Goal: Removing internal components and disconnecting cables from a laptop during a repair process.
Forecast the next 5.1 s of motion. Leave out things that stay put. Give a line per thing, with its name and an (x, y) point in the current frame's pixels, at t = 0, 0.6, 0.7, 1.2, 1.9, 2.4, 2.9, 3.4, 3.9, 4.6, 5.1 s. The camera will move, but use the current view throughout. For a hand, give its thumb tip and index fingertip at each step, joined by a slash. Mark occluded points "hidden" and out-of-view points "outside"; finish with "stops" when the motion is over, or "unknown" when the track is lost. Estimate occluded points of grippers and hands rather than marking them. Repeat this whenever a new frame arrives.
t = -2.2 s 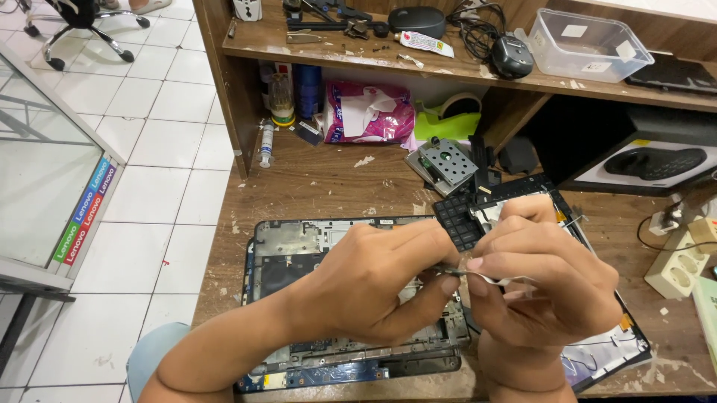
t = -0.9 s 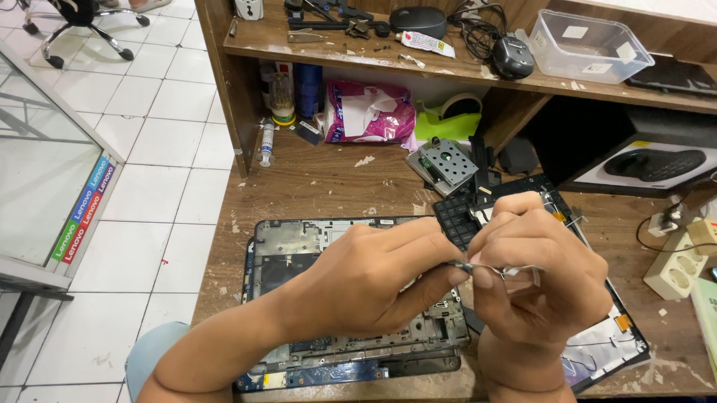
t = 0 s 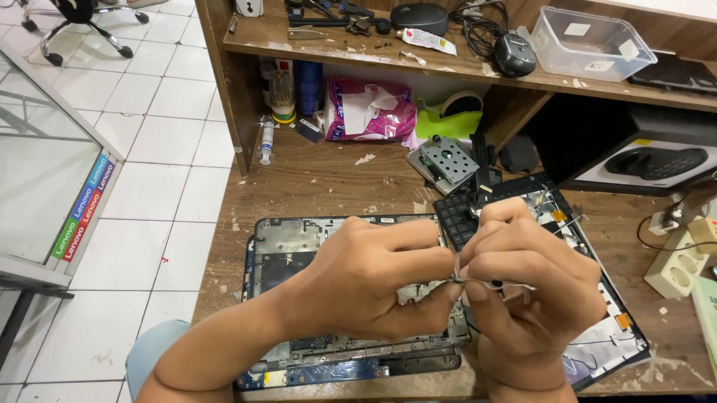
narrow orange circuit board with white ribbon cable: (448, 281) (430, 250) (412, 236) (434, 229) (447, 226) (405, 207) (361, 270) (376, 325) (378, 329) (364, 334) (363, 335)
left hand: (452, 279)/(434, 281) (453, 256)/(444, 259) (441, 237)/(438, 229) (422, 206)/(442, 192) (406, 213)/(430, 194) (366, 190)/(373, 187) (339, 277)/(346, 269) (348, 289)/(340, 289) (346, 303)/(337, 297) (345, 342)/(343, 316) (343, 346)/(351, 331)
right hand: (470, 274)/(473, 279) (474, 257)/(487, 255) (474, 250)/(481, 252) (444, 237)/(463, 235) (441, 230)/(476, 214) (414, 221)/(417, 206) (379, 273)/(376, 264) (382, 338)/(377, 322) (382, 340)/(382, 325) (377, 343)/(374, 333) (379, 336)/(372, 332)

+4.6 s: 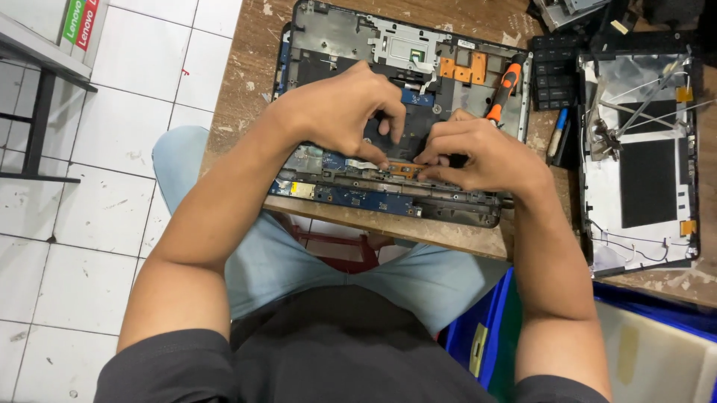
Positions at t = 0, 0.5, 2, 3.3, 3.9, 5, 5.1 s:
narrow orange circuit board with white ribbon cable: (408, 169) (407, 169) (417, 160) (434, 147) (452, 108) (415, 170) (419, 170)
left hand: (385, 172)/(388, 144) (382, 175)/(394, 163) (386, 167)/(388, 155) (426, 111)/(438, 72) (414, 128)/(435, 107) (390, 159)/(396, 159) (392, 161)/(398, 160)
right hand: (419, 181)/(420, 170) (424, 174)/(418, 169) (435, 166)/(433, 154) (450, 155)/(427, 116) (450, 114)/(506, 33) (449, 180)/(444, 176) (448, 175)/(443, 173)

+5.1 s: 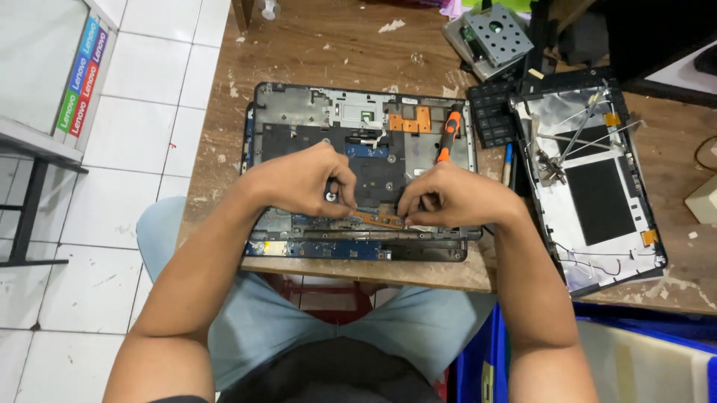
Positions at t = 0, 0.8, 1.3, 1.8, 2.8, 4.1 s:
left hand: (352, 215)/(358, 214) (349, 209)/(355, 213) (350, 212)/(356, 214) (341, 226)/(349, 209) stops
right hand: (408, 221)/(403, 220) (409, 213)/(403, 217) (418, 215)/(410, 216) (424, 218)/(413, 222) (427, 218)/(417, 218) (425, 226)/(414, 221)

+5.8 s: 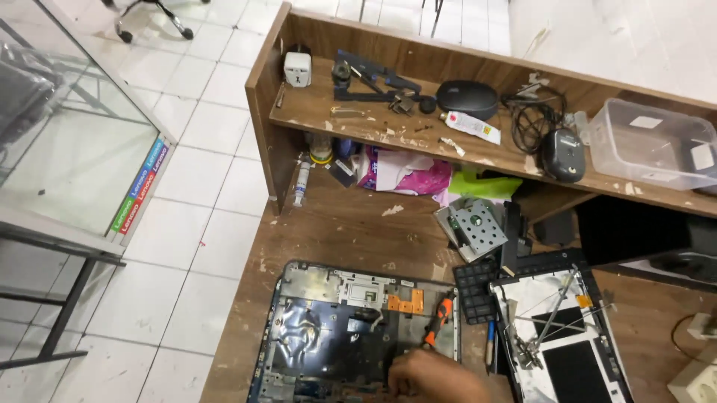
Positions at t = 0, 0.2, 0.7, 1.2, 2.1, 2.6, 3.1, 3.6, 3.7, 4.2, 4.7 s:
narrow orange circuit board with white ribbon cable: hidden (367, 383) (390, 248) (391, 232) stops
left hand: (404, 386)/(382, 371) (411, 332)/(395, 323) (369, 326)/(374, 325) (367, 244)/(370, 227) (367, 227)/(369, 224) stops
right hand: outside/(393, 400) (409, 380)/(398, 379) (421, 253)/(418, 250) (417, 235)/(412, 229) (420, 230)/(412, 225) (419, 231)/(413, 225) (415, 223)/(413, 223) (418, 225)/(415, 224) (421, 225)/(416, 224) (430, 226)/(417, 225) (430, 230)/(417, 226)

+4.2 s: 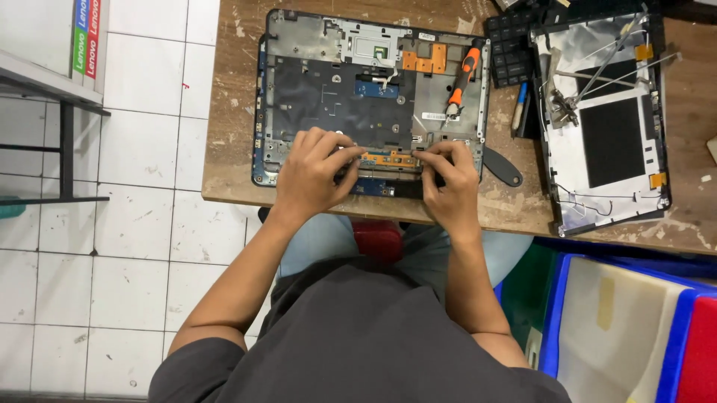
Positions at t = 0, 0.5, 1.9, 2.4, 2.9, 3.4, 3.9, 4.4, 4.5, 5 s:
left hand: (355, 158)/(358, 154) (355, 154)/(356, 153) (359, 155)/(358, 154) (358, 154)/(358, 157) (357, 156)/(358, 153) (354, 158)/(358, 156) (355, 160)/(355, 161) (336, 153)/(349, 151) stops

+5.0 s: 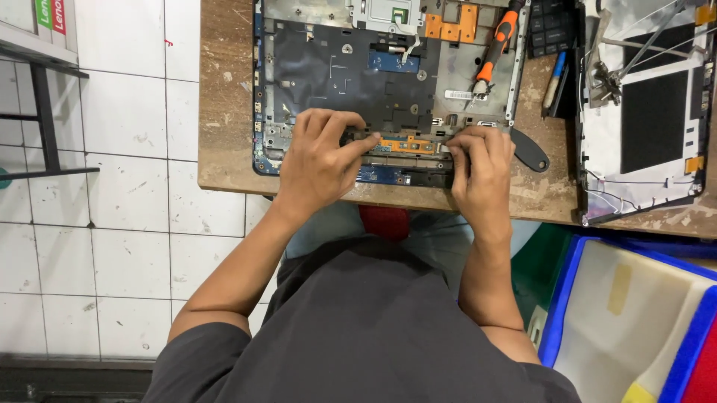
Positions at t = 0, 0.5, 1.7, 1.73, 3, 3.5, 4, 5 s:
right hand: (455, 143)/(450, 147) (450, 143)/(447, 145) (456, 142)/(453, 143) (453, 144)/(452, 144) (455, 144)/(454, 141) (453, 145)/(442, 140) (456, 147)/(440, 145) (450, 143)/(433, 146)

